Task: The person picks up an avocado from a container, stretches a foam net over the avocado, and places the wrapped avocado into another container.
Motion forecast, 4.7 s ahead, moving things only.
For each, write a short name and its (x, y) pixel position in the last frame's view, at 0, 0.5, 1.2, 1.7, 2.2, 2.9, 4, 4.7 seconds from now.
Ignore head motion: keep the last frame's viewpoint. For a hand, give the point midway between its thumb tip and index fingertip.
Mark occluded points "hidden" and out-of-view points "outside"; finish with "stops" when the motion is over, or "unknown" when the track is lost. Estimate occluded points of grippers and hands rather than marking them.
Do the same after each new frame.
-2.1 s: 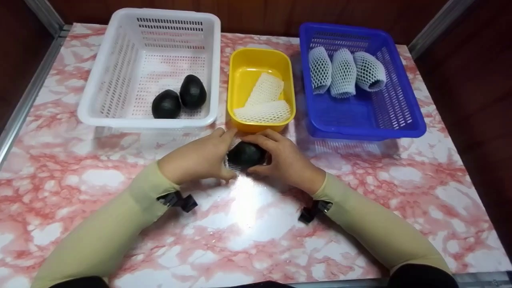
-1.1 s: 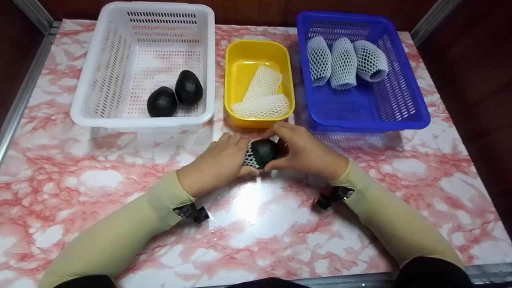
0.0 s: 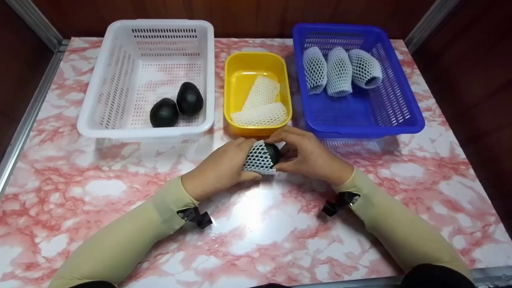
dark avocado: (265, 156) (264, 156) (263, 157) (264, 162) (267, 163) (259, 161) (270, 147) (280, 132)
white foam net: (258, 158) (258, 157) (259, 157) (265, 162) (268, 162) (255, 163) (265, 145) (277, 129)
left hand: (265, 158) (261, 159) (258, 158) (269, 161) (271, 162) (223, 172) stops
right hand: (274, 154) (277, 154) (278, 152) (277, 157) (286, 154) (265, 155) (269, 144) (284, 117)

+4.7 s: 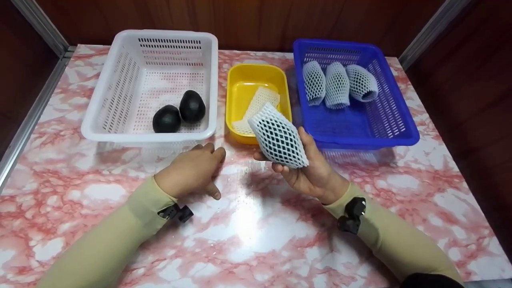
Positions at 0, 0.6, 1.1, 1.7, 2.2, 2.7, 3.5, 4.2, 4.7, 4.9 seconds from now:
dark avocado: (281, 141) (273, 144) (265, 150) (330, 96) (326, 122) (326, 122) (322, 119) stops
white foam net: (278, 138) (269, 141) (259, 150) (328, 93) (324, 122) stops
right hand: (285, 126) (273, 147) (270, 154) (333, 95) (329, 112) (320, 118) (326, 105) (280, 170) (286, 175) (286, 175)

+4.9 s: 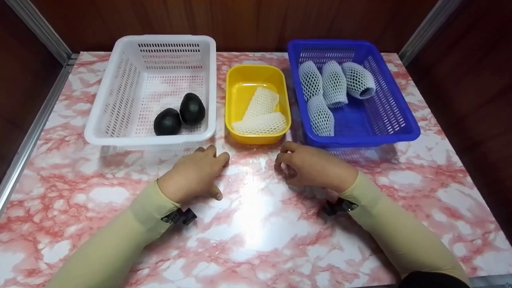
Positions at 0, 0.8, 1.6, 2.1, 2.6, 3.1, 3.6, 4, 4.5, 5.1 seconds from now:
dark avocado: (167, 122) (167, 122) (169, 120) (169, 119) (166, 106) (174, 86) (250, 136) (269, 170) stops
left hand: (227, 180) (188, 105) (175, 121) (175, 118) (171, 106) (180, 86) (254, 135) (273, 169) (276, 175) (277, 174)

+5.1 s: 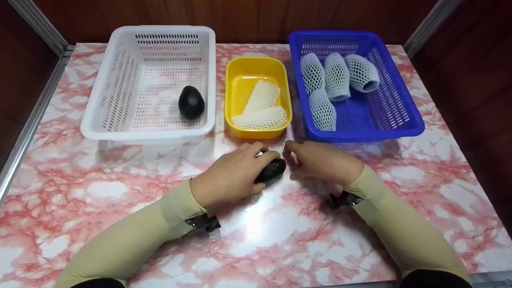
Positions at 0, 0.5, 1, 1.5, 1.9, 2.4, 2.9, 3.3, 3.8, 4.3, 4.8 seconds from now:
white foam net: (259, 118) (259, 118) (259, 118) (259, 118) (271, 116) (267, 120) (269, 120) (273, 120) (271, 110) (267, 126) (227, 169)
left hand: (277, 169) (277, 169) (277, 154) (279, 114) (273, 108) (263, 116) (264, 111) (270, 109) (270, 101) (251, 120) (212, 168)

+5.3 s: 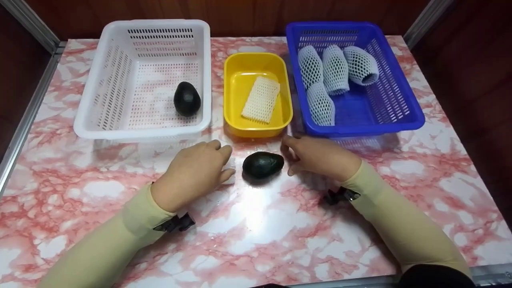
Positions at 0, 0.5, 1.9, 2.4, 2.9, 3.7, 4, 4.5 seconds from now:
white foam net: (225, 170) (205, 167) (228, 167) (225, 167) (229, 169) (230, 166) stops
left hand: (232, 165) (230, 163) (223, 160) (217, 162) (228, 166) (233, 162) (234, 165) (237, 160)

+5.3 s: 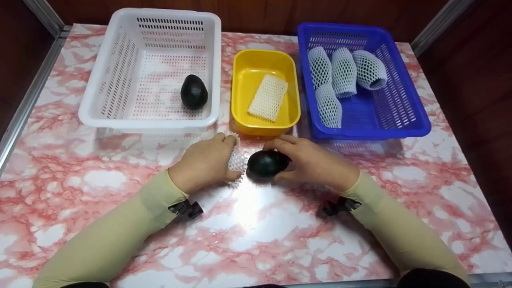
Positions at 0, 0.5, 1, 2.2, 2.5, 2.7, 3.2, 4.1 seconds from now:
dark avocado: (267, 164) (269, 159) (251, 156) (255, 157) (257, 158) (257, 158) (260, 153) (259, 152)
white foam net: (236, 160) (236, 161) (232, 164) (241, 158) (246, 161) (247, 161) (248, 155) (249, 155)
left hand: (241, 157) (241, 157) (240, 160) (255, 157) (264, 155) (264, 153) (256, 156) (260, 156)
right hand: (272, 164) (272, 160) (257, 155) (260, 154) (261, 156) (260, 156) (266, 152) (271, 150)

